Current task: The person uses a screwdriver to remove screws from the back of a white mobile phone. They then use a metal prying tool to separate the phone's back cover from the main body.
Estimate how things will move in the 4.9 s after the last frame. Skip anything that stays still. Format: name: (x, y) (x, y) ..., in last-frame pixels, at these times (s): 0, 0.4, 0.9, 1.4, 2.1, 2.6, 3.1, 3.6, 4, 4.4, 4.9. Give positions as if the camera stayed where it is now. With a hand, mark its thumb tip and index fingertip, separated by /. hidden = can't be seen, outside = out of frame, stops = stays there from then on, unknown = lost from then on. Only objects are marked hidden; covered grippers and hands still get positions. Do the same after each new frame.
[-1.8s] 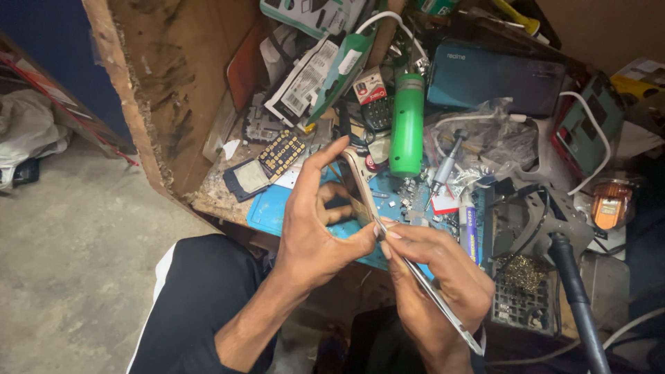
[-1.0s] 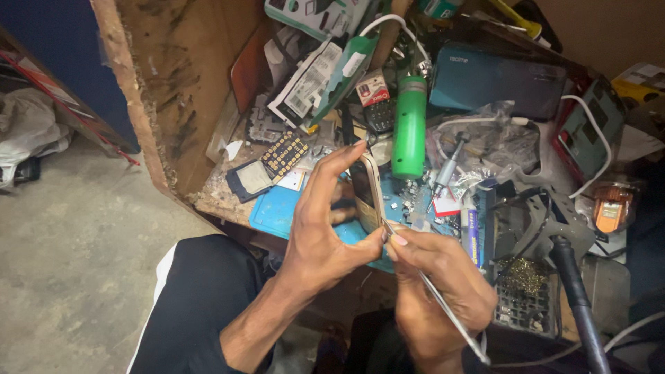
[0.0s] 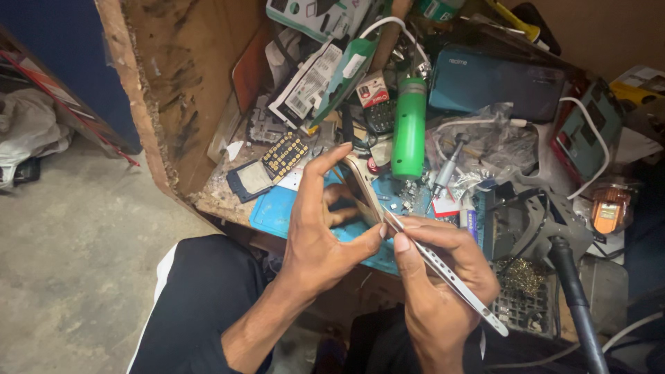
white keypad mobile phone: (363, 193) (364, 194) (370, 202) (382, 210) (364, 207) (368, 213) (371, 215) (371, 216) (372, 217) (375, 222) (370, 213)
perforated metal tweezers (prying tool): (446, 273) (442, 278) (444, 282) (469, 267) (469, 277) (469, 275) (481, 270) (488, 273) (491, 274) (504, 267) (499, 281)
left hand: (385, 232)/(345, 151) (385, 231)/(348, 148) (385, 237)/(362, 149) (386, 254)/(377, 153) (367, 230)/(379, 180) (369, 236)/(386, 188) (370, 241)/(387, 192) (370, 243)/(388, 192) (371, 246)/(389, 193) (372, 254)/(394, 199) (371, 245)/(389, 169)
right hand: (398, 239)/(410, 231) (395, 240)/(405, 235) (392, 240)/(403, 234) (423, 234)/(435, 230) (415, 245)/(427, 239) (414, 240)/(422, 232) (431, 237)/(440, 232) (438, 237)/(447, 231) (438, 236)/(450, 233) (447, 233)/(460, 232) (439, 244)/(450, 239)

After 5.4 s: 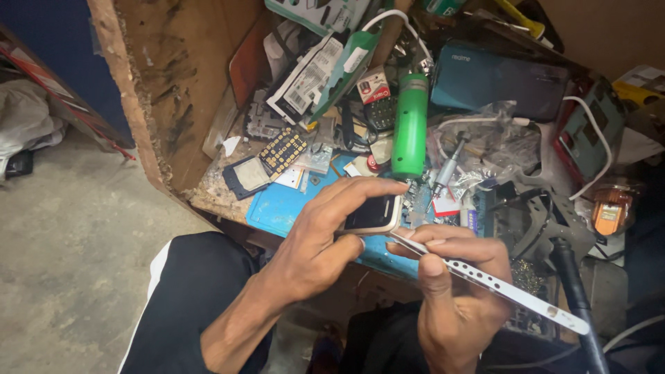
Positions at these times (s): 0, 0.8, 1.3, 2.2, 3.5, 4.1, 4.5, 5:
white keypad mobile phone: (364, 214) (374, 219) (376, 223) (373, 225) stops
perforated metal tweezers (prying tool): (487, 282) (500, 293) (495, 285) (486, 283) (495, 292) (494, 289) (493, 277) (486, 283)
left hand: (352, 245)/(397, 190) (374, 235)/(396, 198) (377, 238)/(398, 200) (382, 242)/(400, 203) (388, 254)/(378, 180) (389, 249)/(373, 180) (391, 252)/(377, 188) (392, 252)/(375, 188)
right hand: (425, 258)/(439, 247) (436, 262)/(446, 257) (427, 259)/(444, 249) (424, 256)/(441, 253) (418, 254)/(437, 255) (420, 254)/(440, 251) (428, 246)/(447, 242) (416, 247)/(434, 245)

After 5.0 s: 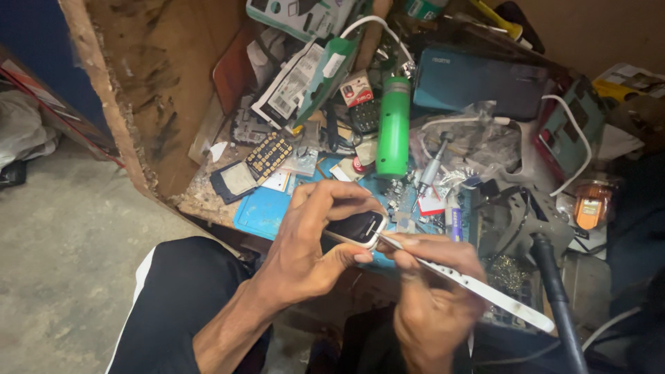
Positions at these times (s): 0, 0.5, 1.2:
perforated metal tweezers (prying tool): (468, 283) (470, 267) (474, 265)
right hand: (399, 249)/(416, 247) (416, 243)/(432, 236) (414, 237)/(431, 235)

